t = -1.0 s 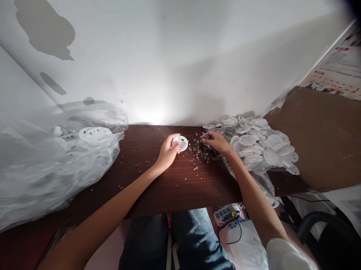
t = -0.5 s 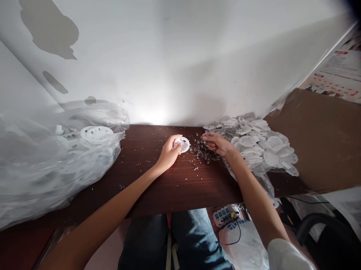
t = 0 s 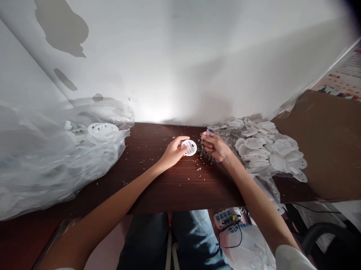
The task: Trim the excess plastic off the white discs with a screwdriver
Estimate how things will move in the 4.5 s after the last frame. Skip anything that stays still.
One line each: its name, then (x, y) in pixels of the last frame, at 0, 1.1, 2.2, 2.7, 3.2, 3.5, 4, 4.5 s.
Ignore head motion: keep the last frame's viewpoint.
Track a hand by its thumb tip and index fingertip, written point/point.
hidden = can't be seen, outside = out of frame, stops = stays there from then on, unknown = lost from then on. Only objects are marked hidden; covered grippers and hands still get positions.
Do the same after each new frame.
white plastic disc: (190, 148) (186, 153) (184, 154) (185, 156) (186, 156) (185, 156) (189, 147) (188, 148)
small purple-handled screwdriver: (208, 133) (195, 141) (191, 146) (193, 148) (195, 142) stops
left hand: (188, 147)/(189, 139) (191, 145)/(190, 147) (183, 136)/(189, 150) (189, 144)/(188, 151) (190, 147)/(189, 151) (188, 145)/(188, 151) (189, 150)/(189, 148) (187, 151)/(186, 150)
right hand: (202, 137)/(205, 135) (191, 145)/(190, 140) (186, 149)/(188, 148) (187, 150)/(189, 150) (191, 143)/(195, 148) (186, 149)/(191, 148) (192, 146)/(197, 146) (192, 148)/(196, 148)

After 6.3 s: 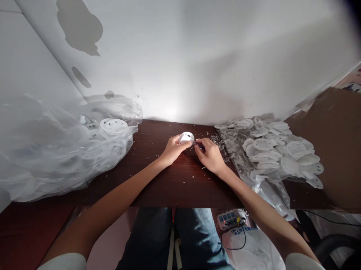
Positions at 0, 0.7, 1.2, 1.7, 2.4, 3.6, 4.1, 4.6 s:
white plastic disc: (187, 139) (188, 141) (183, 139) (181, 135) (194, 145) (199, 150) stops
small purple-handled screwdriver: (199, 146) (197, 141) (214, 130) (208, 138) (209, 138) (201, 141) (203, 139) (200, 144)
left hand: (193, 142)/(191, 140) (194, 143)/(188, 148) (189, 138)/(186, 137) (186, 139)/(181, 135) (188, 147)/(191, 148) (191, 151)/(193, 150) stops
right hand: (196, 146)/(194, 144) (198, 147)/(195, 149) (214, 132)/(211, 131) (205, 140)/(204, 141) (205, 140)/(205, 140) (196, 143)/(199, 146) (199, 141)/(203, 146) (195, 148)/(199, 149)

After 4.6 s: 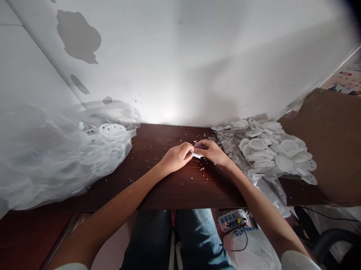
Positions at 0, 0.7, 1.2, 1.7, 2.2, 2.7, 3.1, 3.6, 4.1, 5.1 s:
white plastic disc: (197, 154) (198, 154) (198, 154) (195, 155) (195, 154) (200, 160) (201, 161) (201, 161) (201, 162) (184, 139)
small purple-handled screwdriver: (198, 146) (201, 145) (202, 141) (199, 145) (200, 145) (215, 137) (216, 138) (217, 139) (217, 139) (199, 142)
left hand: (190, 154)/(192, 153) (190, 154)/(193, 152) (190, 154)/(193, 153) (190, 154)/(193, 152) (191, 154)/(194, 154) (194, 160)/(198, 155) (195, 161)/(198, 157) (194, 161)/(197, 158) (195, 161)/(197, 160) (190, 143)/(182, 138)
right hand: (193, 150)/(197, 151) (197, 148)/(199, 149) (197, 144)/(199, 147) (194, 148)/(199, 152) (194, 148)/(197, 151) (218, 130)/(210, 134) (220, 132)/(213, 147) (223, 133)/(214, 148) (223, 132)/(214, 148) (199, 140)/(198, 147)

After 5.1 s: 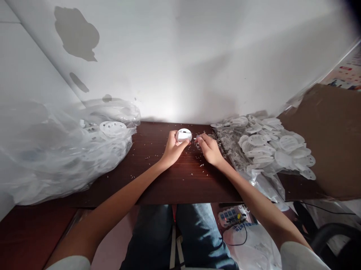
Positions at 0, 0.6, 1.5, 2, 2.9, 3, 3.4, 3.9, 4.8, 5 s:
white plastic disc: (184, 136) (184, 135) (184, 138) (182, 135) (190, 141) (189, 142) (186, 142) (101, 123) hidden hidden
small purple-handled screwdriver: (199, 138) (195, 142) (192, 144) (198, 136) (201, 136) (201, 137) (198, 139) (220, 124) hidden hidden
left hand: (190, 140)/(182, 134) (188, 139)/(181, 133) (188, 142)/(183, 138) (186, 136)/(180, 133) (186, 145)/(191, 144) (189, 148)/(192, 140) (188, 147)/(191, 133) (118, 119)/(113, 113) (134, 126)/(127, 119) (163, 133)/(158, 121)
right hand: (199, 136)/(197, 143) (194, 144)/(193, 143) (192, 146)/(192, 148) (197, 138)/(195, 138) (197, 138)/(199, 142) (196, 140)/(198, 142) (194, 141)/(195, 145) (217, 124)/(215, 129) (238, 136)/(239, 136) (234, 128)/(236, 130)

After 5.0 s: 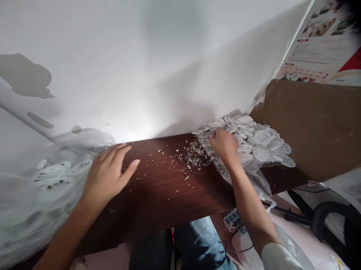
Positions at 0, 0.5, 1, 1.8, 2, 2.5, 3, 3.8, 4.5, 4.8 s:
white plastic disc: hidden (176, 152) (171, 157) (170, 158) (170, 158) (171, 159) (173, 162) (172, 163) (172, 160) (169, 160)
small purple-handled screwdriver: hidden hidden (195, 152) (191, 156) (192, 154) (190, 149) (184, 149) (179, 154) (179, 152) (177, 155)
left hand: (136, 160)/(131, 147) (174, 156)/(172, 148) (167, 155)/(169, 151) (166, 155)/(170, 152) (166, 155)/(170, 152) (167, 156)/(167, 151) (171, 158)/(173, 156) (170, 157)/(174, 157) (165, 155)/(172, 155) (170, 161)/(172, 158)
right hand: (211, 136)/(214, 136) (183, 146)/(180, 147) (193, 156)/(193, 158) (188, 161)/(190, 160) (191, 158)/(190, 159) (186, 153)/(189, 154) (175, 154)/(176, 153) (171, 158)/(173, 157) (172, 157)/(177, 157) (171, 159)/(178, 158)

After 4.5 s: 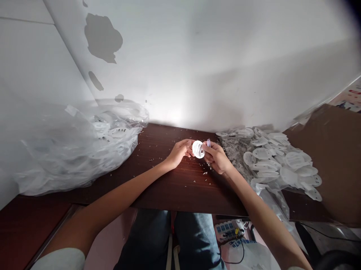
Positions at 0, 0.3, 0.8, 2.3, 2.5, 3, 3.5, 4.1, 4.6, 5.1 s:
white plastic disc: (199, 149) (197, 148) (195, 148) (192, 147) (193, 145) (193, 145) (187, 141) (188, 141) (190, 143) (186, 140)
small purple-handled screwdriver: (209, 144) (207, 146) (206, 146) (203, 152) (203, 152) (202, 147) (200, 147) (197, 149) (197, 148) (203, 144)
left hand: (194, 143)/(197, 145) (197, 149)/(198, 148) (198, 149)/(198, 149) (196, 149)/(196, 146) (197, 150)/(195, 147) (195, 151)/(196, 145) (190, 145)/(185, 137) (192, 146)/(186, 138) (190, 149)/(191, 143) (190, 141)/(185, 137)
right hand: (202, 146)/(204, 148) (201, 148)/(205, 149) (201, 148)/(204, 150) (202, 154)/(200, 151) (199, 152)/(200, 153) (197, 148)/(197, 154) (197, 149)/(197, 153) (197, 150)/(195, 150) (196, 151)/(194, 151) (203, 144)/(199, 145)

